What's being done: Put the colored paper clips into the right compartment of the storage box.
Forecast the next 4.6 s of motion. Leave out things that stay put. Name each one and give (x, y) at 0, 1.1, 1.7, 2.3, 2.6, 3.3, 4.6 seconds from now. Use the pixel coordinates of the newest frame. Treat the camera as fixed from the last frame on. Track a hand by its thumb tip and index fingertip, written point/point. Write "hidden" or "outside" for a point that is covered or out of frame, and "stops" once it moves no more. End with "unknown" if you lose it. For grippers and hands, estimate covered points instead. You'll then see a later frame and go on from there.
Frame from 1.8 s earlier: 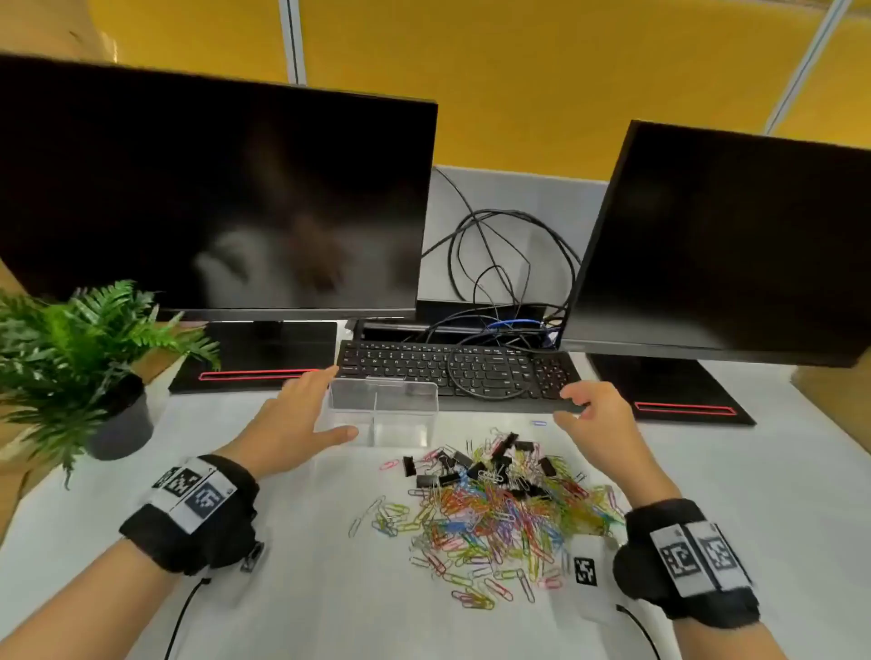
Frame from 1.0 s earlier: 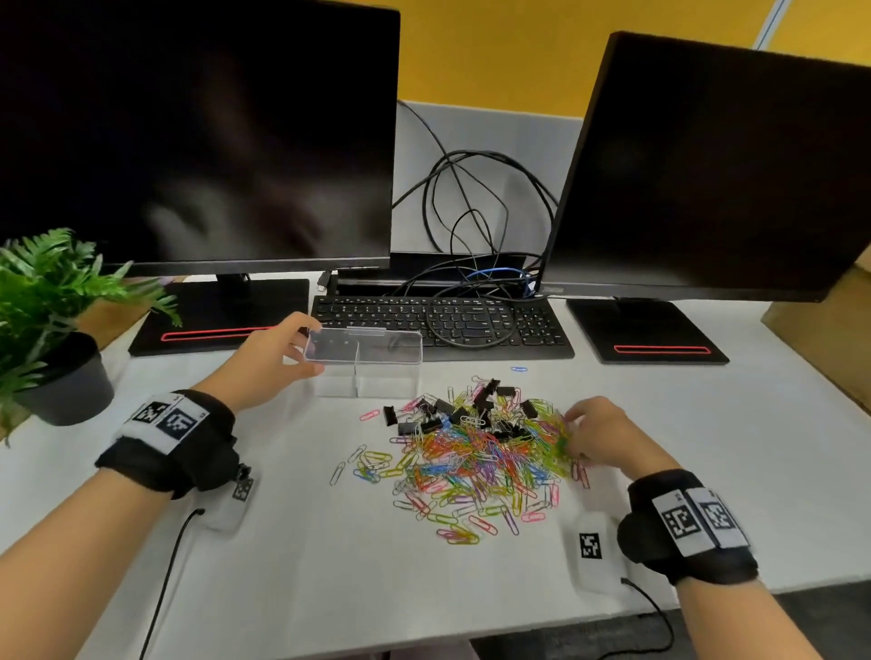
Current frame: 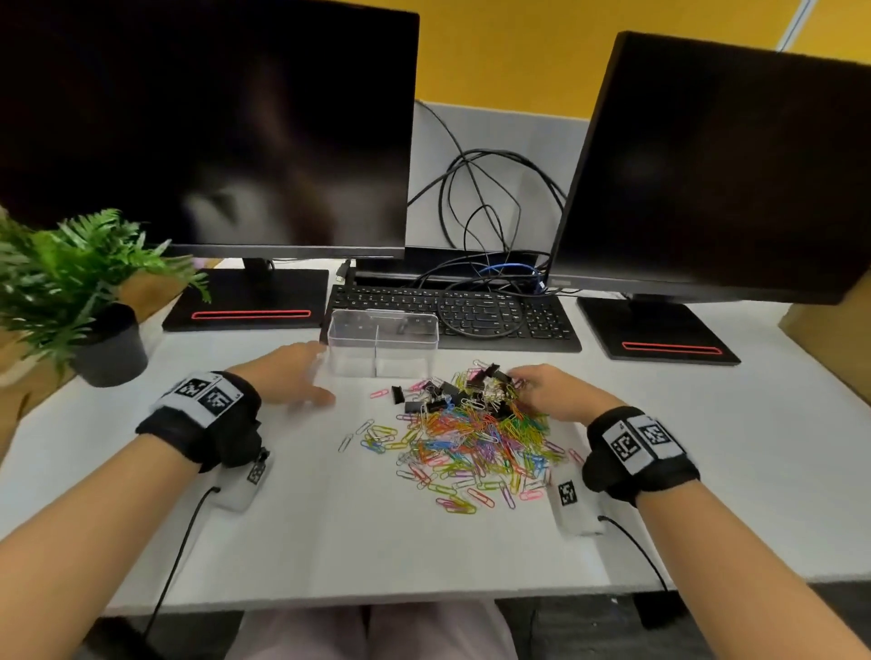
small bunch of colored paper clips: hidden hidden hidden (518, 398) (511, 397) (515, 389) (408, 362)
left hand: (337, 397)/(326, 348) (345, 358)/(337, 340) stops
right hand: (525, 397)/(506, 383) (504, 443)/(521, 406) (534, 426)/(523, 408) (527, 407)/(523, 396) (510, 427)/(509, 401) (531, 384)/(530, 379) (413, 323)/(407, 319)

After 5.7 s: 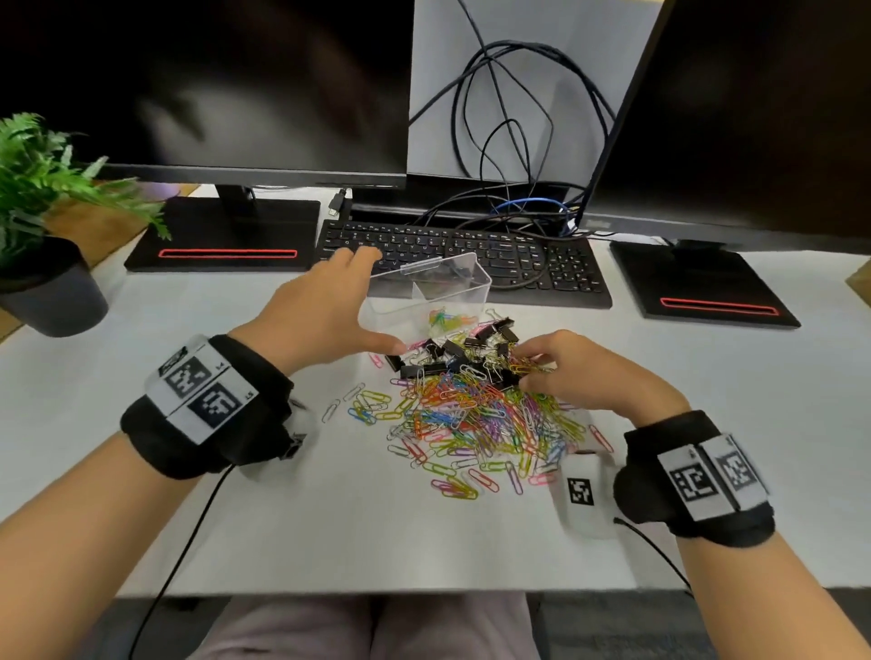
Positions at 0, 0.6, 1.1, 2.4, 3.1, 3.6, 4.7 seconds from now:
small bunch of colored paper clips: (449, 321) (434, 322) (429, 321) (429, 321) hidden hidden hidden
small bunch of colored paper clips: hidden (530, 370) (530, 357) (431, 266) (427, 318) stops
few pink and white paper clips: hidden hidden hidden hidden hidden (528, 372) (545, 312)
left hand: (404, 353)/(377, 258) (375, 316)/(362, 279) (370, 312)/(363, 276) stops
right hand: (517, 381)/(510, 350) (526, 400)/(535, 373) (545, 355)/(535, 351) (437, 272)/(435, 269) (558, 396)/(561, 365) (509, 392)/(525, 363) (538, 315)/(541, 305)

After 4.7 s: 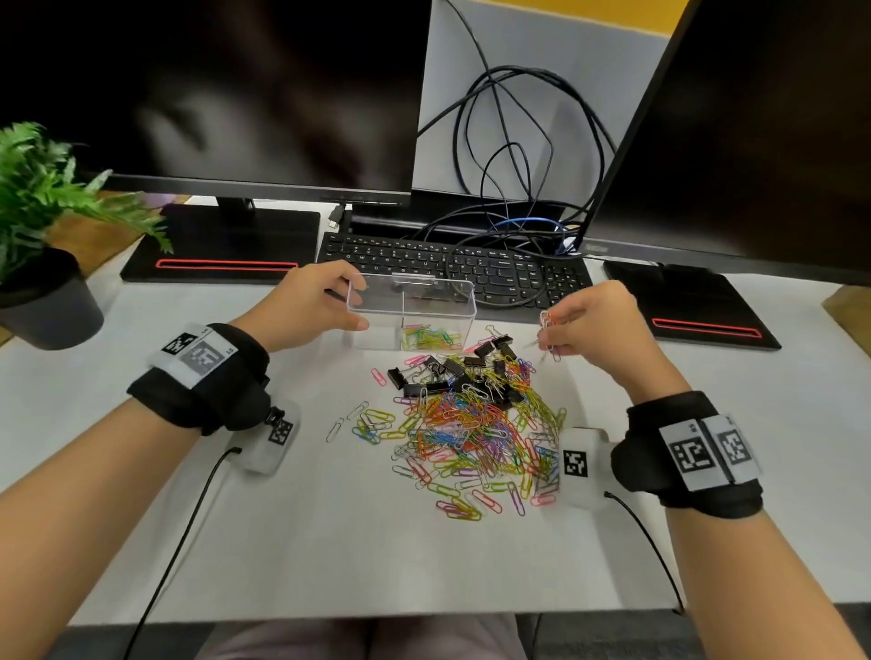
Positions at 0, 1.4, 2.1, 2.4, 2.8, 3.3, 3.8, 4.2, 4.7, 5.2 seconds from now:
clear plastic storage box: (411, 312) (419, 325) (436, 323) stops
tangled clump of colored paper clips: hidden hidden (492, 428) (481, 418) (482, 415) (468, 399) (452, 348) (450, 295) (459, 254) (445, 306)
left hand: (369, 326)/(366, 293) (453, 365)/(455, 290) (485, 458)/(511, 416) (477, 458)/(497, 407) (478, 431)/(483, 408) (473, 397)/(469, 386) (449, 353)/(447, 342) (448, 290)/(446, 279) (457, 239)/(457, 233) (442, 297)/(441, 292)
right hand: (540, 337)/(543, 328) (550, 354)/(548, 336) (555, 450)/(557, 432) (552, 418)/(544, 391) (535, 432)/(523, 393) (542, 418)/(519, 371) (531, 417)/(505, 374) (535, 414)/(512, 371) (534, 414)/(511, 372) (519, 441)/(493, 376)

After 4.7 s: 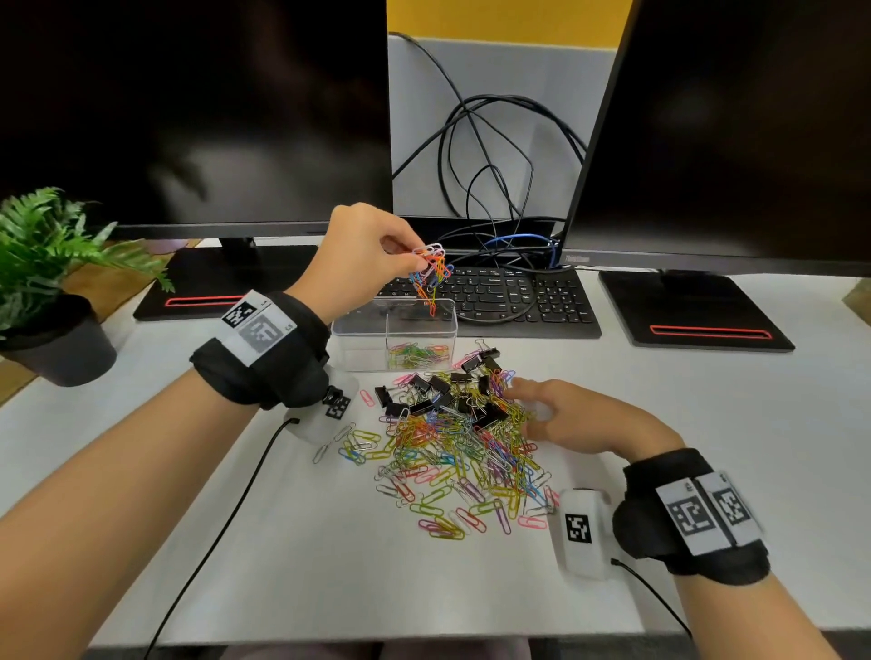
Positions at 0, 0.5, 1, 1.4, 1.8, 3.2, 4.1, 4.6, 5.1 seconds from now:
tangled clump of colored paper clips: (430, 274) (427, 325) (426, 305) (433, 317) (421, 356) hidden hidden hidden hidden
small bunch of colored paper clips: hidden hidden hidden hidden hidden (440, 421) (423, 321) hidden hidden
left hand: (427, 259)/(427, 254) (422, 316)/(422, 312) (424, 294)/(423, 292) (434, 309)/(432, 304) (442, 327)/(448, 301) (441, 427)/(441, 414) (420, 322)/(422, 313) (517, 438)/(528, 407) (510, 477)/(524, 470)
right hand: (520, 429)/(499, 387) (506, 457)/(480, 392) (516, 456)/(491, 395) (515, 454)/(489, 395) (520, 454)/(491, 397) (516, 466)/(497, 391) (517, 464)/(496, 391) (544, 452)/(521, 405) (560, 435)/(541, 374)

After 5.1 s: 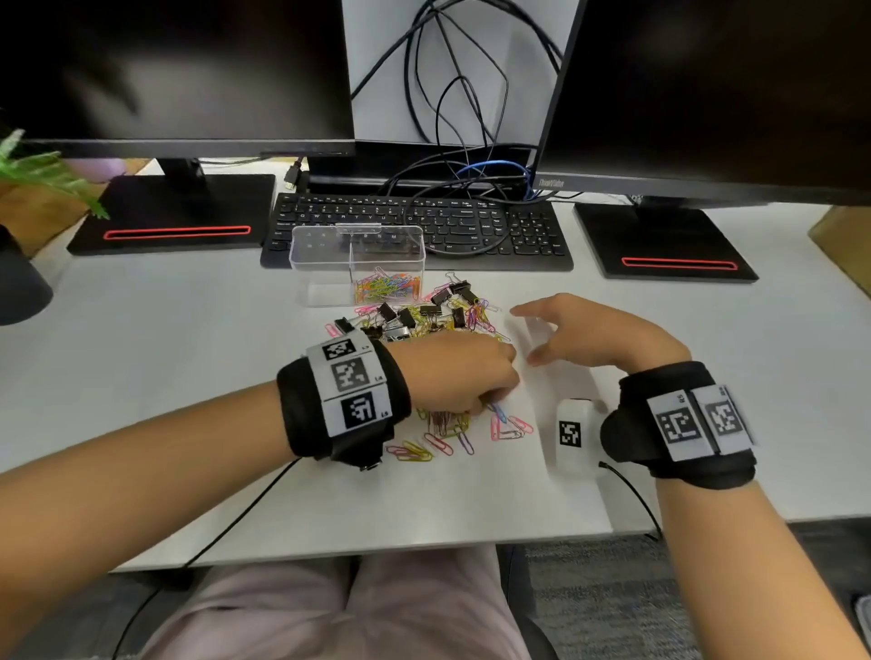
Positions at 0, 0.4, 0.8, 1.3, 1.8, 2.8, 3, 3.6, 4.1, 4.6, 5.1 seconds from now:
small bunch of colored paper clips: hidden hidden (417, 367) (421, 374) (423, 335) (399, 246) hidden hidden hidden hidden hidden
small bunch of colored paper clips: hidden hidden hidden hidden hidden hidden hidden hidden (439, 404) (437, 390) (436, 335)
left hand: (477, 402)/(492, 396) (439, 398)/(451, 348) (417, 402)/(434, 352) (417, 397)/(428, 371) (419, 333)/(420, 330) (397, 247)/(396, 242) (419, 269)/(419, 245) (459, 452)/(523, 431) (423, 445)/(471, 393) (441, 401)/(454, 393) (435, 334)/(443, 326)
right hand: (528, 362)/(512, 305) (509, 376)/(494, 319) (498, 355)/(481, 310) (493, 357)/(476, 314) (486, 370)/(463, 333) (483, 373)/(462, 332) (484, 375)/(463, 331) (503, 366)/(467, 332) stops

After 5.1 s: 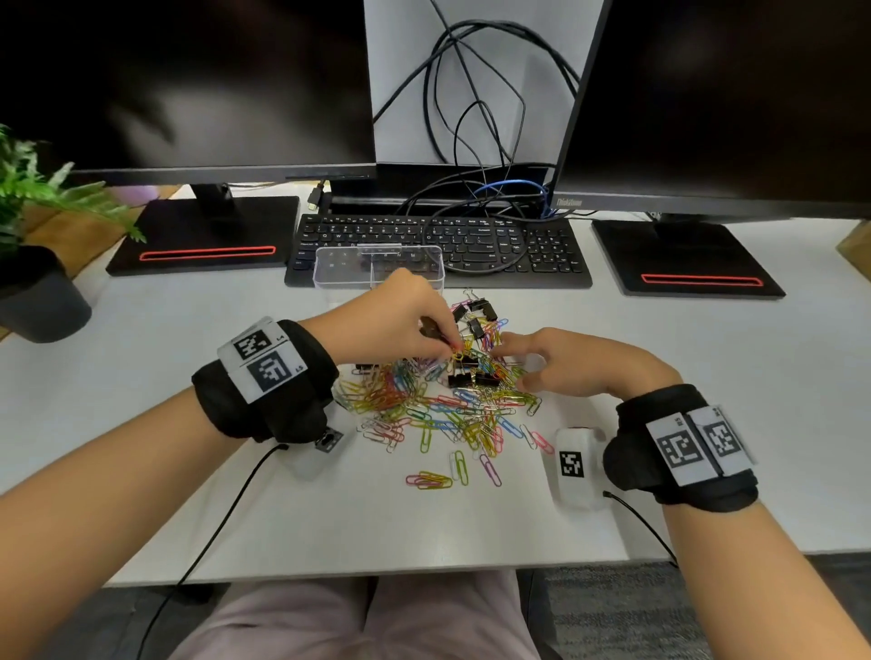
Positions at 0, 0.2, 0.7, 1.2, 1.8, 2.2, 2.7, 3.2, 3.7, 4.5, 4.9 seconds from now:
small bunch of colored paper clips: (456, 354) (439, 297) (423, 259) (408, 299) hidden hidden hidden hidden hidden hidden hidden
small bunch of colored paper clips: hidden hidden hidden hidden hidden hidden hidden (393, 391) (396, 376) (421, 257) (405, 301)
left hand: (455, 353)/(462, 346) (436, 298)/(444, 287) (422, 257)/(427, 250) (416, 276)/(427, 252) (323, 401)/(338, 380) (389, 433)/(401, 379) (432, 434)/(442, 377) (380, 428)/(411, 384) (394, 393)/(394, 384) (418, 261)/(413, 258) (415, 270)/(416, 252)
right hand: (517, 386)/(486, 349) (516, 385)/(486, 349) (517, 385)/(486, 349) (515, 386)/(485, 348) (515, 391)/(479, 353) (503, 397)/(483, 346) stops

